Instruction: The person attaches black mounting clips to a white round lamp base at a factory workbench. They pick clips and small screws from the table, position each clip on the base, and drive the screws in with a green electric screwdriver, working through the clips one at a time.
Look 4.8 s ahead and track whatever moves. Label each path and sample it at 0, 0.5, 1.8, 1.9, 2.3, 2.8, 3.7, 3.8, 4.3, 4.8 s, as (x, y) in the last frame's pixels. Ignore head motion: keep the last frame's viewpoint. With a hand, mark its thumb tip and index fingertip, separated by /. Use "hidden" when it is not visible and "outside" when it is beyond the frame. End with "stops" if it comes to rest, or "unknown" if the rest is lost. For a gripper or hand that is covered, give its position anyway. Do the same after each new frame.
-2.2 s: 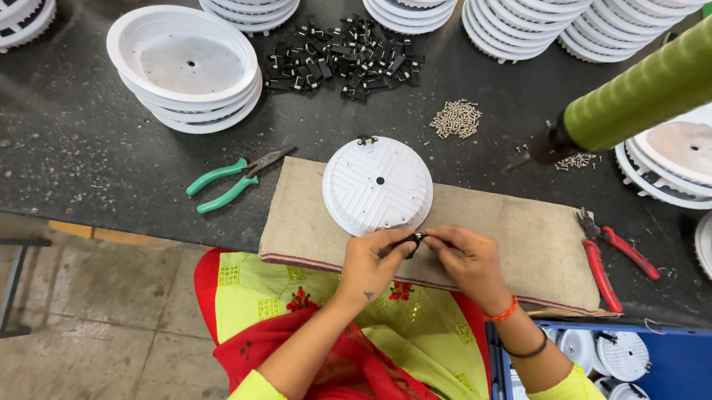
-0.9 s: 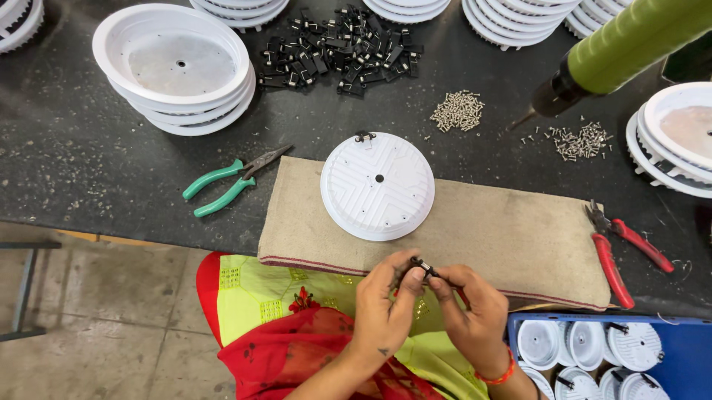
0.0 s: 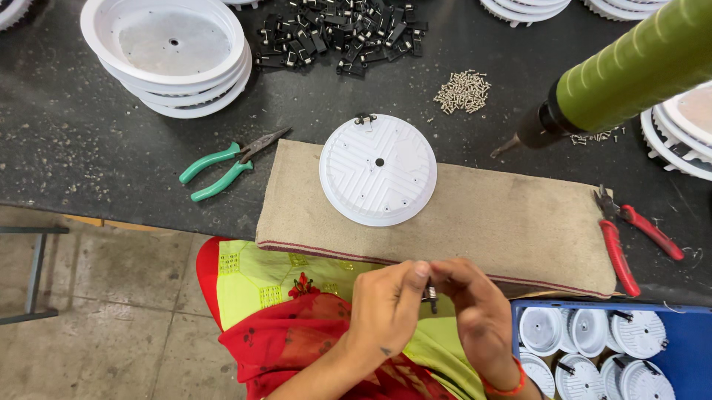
black mounting clip: (431, 293) (426, 284) (458, 309) (454, 306) (457, 301) (417, 236) (426, 247) (427, 243) (418, 244) (410, 234)
left hand: (421, 266)/(426, 284) (445, 290)/(424, 288) (447, 308)/(428, 319) (451, 312)/(427, 320) (449, 312)/(430, 317) (411, 251)/(399, 252) (406, 261)/(407, 253) (413, 259)/(407, 253) (414, 252)/(402, 263) (402, 234)/(402, 227)
right hand: (475, 315)/(439, 273) (498, 253)/(440, 262) (517, 320)/(451, 302) (497, 287)/(456, 299) (504, 289)/(468, 283) (449, 225)/(443, 220) (439, 254)/(435, 239) (441, 246)/(436, 231) (433, 249)/(428, 246) (427, 237)/(426, 226)

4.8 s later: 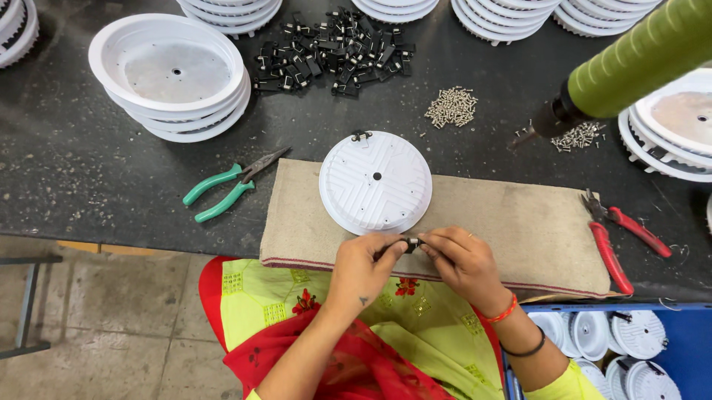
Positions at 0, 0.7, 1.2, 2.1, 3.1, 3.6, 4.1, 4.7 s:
black mounting clip: (409, 244) (410, 245) (411, 239) (413, 250) (405, 234) (401, 227) (404, 228) (412, 220)
left hand: (402, 245)/(402, 238) (391, 261)/(398, 242) (399, 241)/(398, 248) (403, 252)/(395, 252) (399, 218)/(405, 209) (394, 221)/(387, 220) (403, 226)/(392, 228) (412, 220)/(401, 221)
right hand: (427, 247)/(425, 236) (430, 251)/(422, 240) (428, 241)/(422, 230) (416, 260)/(418, 260) (394, 253)/(400, 245) (441, 227)/(432, 213) (452, 116)/(463, 112) (454, 152)/(456, 147)

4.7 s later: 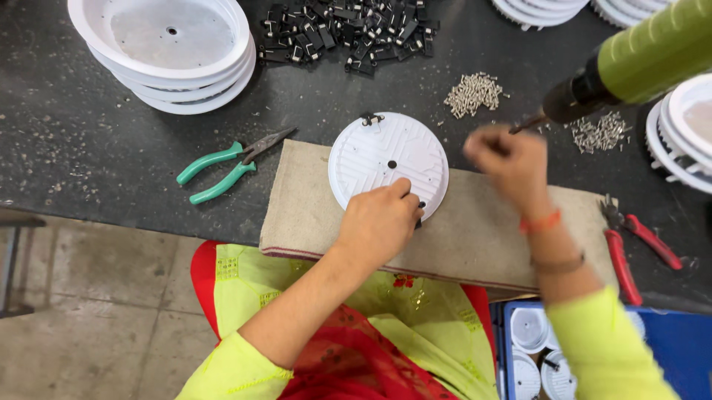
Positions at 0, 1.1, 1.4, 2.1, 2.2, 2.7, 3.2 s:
green electric screwdriver: (636, 62) (636, 62) (634, 130) (549, 198) (547, 197) (537, 201) (508, 181)
left hand: (419, 213)/(407, 213) (417, 213)/(413, 214) (420, 213)/(412, 215) (424, 215)/(413, 215) (425, 215)/(414, 215) (423, 216)/(417, 220) (425, 232)/(423, 232)
right hand: (469, 143)/(471, 138) (458, 209)/(454, 196) (655, 149)/(671, 121) (566, 191)/(587, 168) (560, 190)/(580, 167) (556, 214)/(581, 184) (552, 229)/(575, 193)

